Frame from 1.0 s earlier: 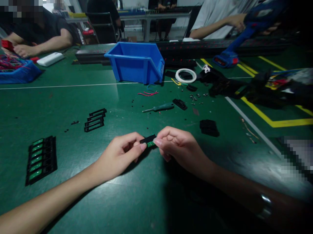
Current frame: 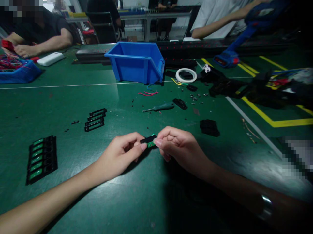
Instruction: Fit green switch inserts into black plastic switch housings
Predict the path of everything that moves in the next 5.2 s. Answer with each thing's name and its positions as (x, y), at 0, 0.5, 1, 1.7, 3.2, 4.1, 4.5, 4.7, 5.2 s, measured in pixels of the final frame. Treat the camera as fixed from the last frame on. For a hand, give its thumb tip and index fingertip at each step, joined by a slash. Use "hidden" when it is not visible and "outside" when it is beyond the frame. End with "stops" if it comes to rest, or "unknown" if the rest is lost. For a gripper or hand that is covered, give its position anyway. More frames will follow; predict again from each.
black plastic switch housing: (148, 139) (148, 139) (147, 139) (148, 139) (147, 139) (148, 140) (147, 144) stops
green switch insert: (151, 144) (151, 144) (150, 144) (150, 143) (149, 143) (149, 144) (149, 147) (150, 148) (148, 150)
left hand: (149, 144)/(145, 151) (148, 144)/(146, 151) (148, 144)/(145, 152) (147, 143)/(146, 150) (147, 144)/(145, 152) (147, 144)/(146, 151) (147, 147)/(146, 154) (150, 152)/(146, 155) (150, 154)/(144, 156)
right hand: (155, 141)/(158, 144) (155, 140)/(158, 144) (155, 140)/(157, 144) (155, 140)/(157, 144) (155, 140)/(158, 144) (154, 140)/(156, 136) (154, 144)/(150, 145) (154, 144)/(151, 145) (152, 149)/(150, 148)

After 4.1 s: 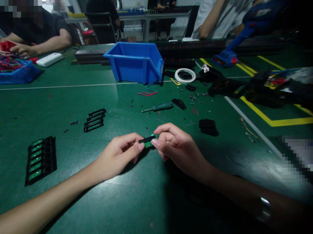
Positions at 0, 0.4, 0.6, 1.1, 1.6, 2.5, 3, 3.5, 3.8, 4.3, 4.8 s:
black plastic switch housing: (147, 140) (146, 144) (146, 145) (147, 146) (147, 147) (146, 143) (148, 145) (147, 150) stops
green switch insert: (148, 144) (148, 147) (149, 148) (147, 150) (148, 150) (150, 145) (152, 151) (150, 154) stops
left hand: (146, 144)/(145, 151) (146, 147)/(145, 154) (149, 152)/(145, 155) (149, 153)/(143, 156) (148, 154)/(143, 156) (151, 154)/(144, 157) (149, 152)/(142, 160) (149, 158)/(155, 145) (153, 168)/(157, 149) (153, 165)/(155, 150) (153, 164)/(155, 148)
right hand: (153, 140)/(155, 136) (153, 144)/(149, 145) (153, 144)/(150, 145) (151, 149)/(149, 148) (149, 156)/(147, 149) (150, 154)/(152, 141) (152, 160)/(151, 151) (151, 163)/(152, 154) (153, 164)/(153, 153) stops

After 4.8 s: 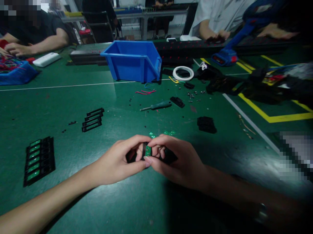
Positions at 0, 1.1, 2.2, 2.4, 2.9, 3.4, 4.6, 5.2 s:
left hand: (151, 162)/(153, 146) (151, 162)/(153, 147) (149, 163)/(154, 146) (145, 162)/(154, 146) (146, 153)/(153, 146) stops

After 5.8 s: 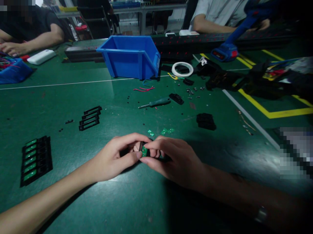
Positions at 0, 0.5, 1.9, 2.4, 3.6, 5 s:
black plastic switch housing: (142, 148) (141, 148) (143, 147) (144, 148) (143, 145) (143, 155)
left hand: (144, 152)/(151, 144) (144, 154)/(151, 146) (144, 153)/(149, 133) (145, 155)/(150, 136) (145, 151)/(148, 139) (146, 160)/(146, 151)
right hand: (145, 160)/(147, 154) (144, 162)/(147, 154) (147, 153)/(141, 146) (146, 155)/(141, 145) (148, 152)/(137, 144) (150, 161)/(130, 151)

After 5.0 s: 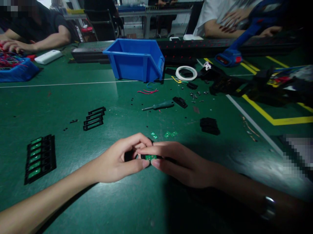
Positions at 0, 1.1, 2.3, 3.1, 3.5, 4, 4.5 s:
black plastic switch housing: (148, 157) (151, 159) (145, 142) (147, 146) stops
green switch insert: (151, 157) (154, 159) (148, 140) hidden hidden hidden hidden
left hand: (151, 163)/(150, 154) (151, 161)/(152, 156) (145, 149)/(143, 144) (148, 158)/(145, 155) stops
right hand: (155, 165)/(136, 153) (157, 167)/(138, 155) (153, 147)/(155, 138) (152, 154)/(151, 143) (152, 155)/(151, 144) stops

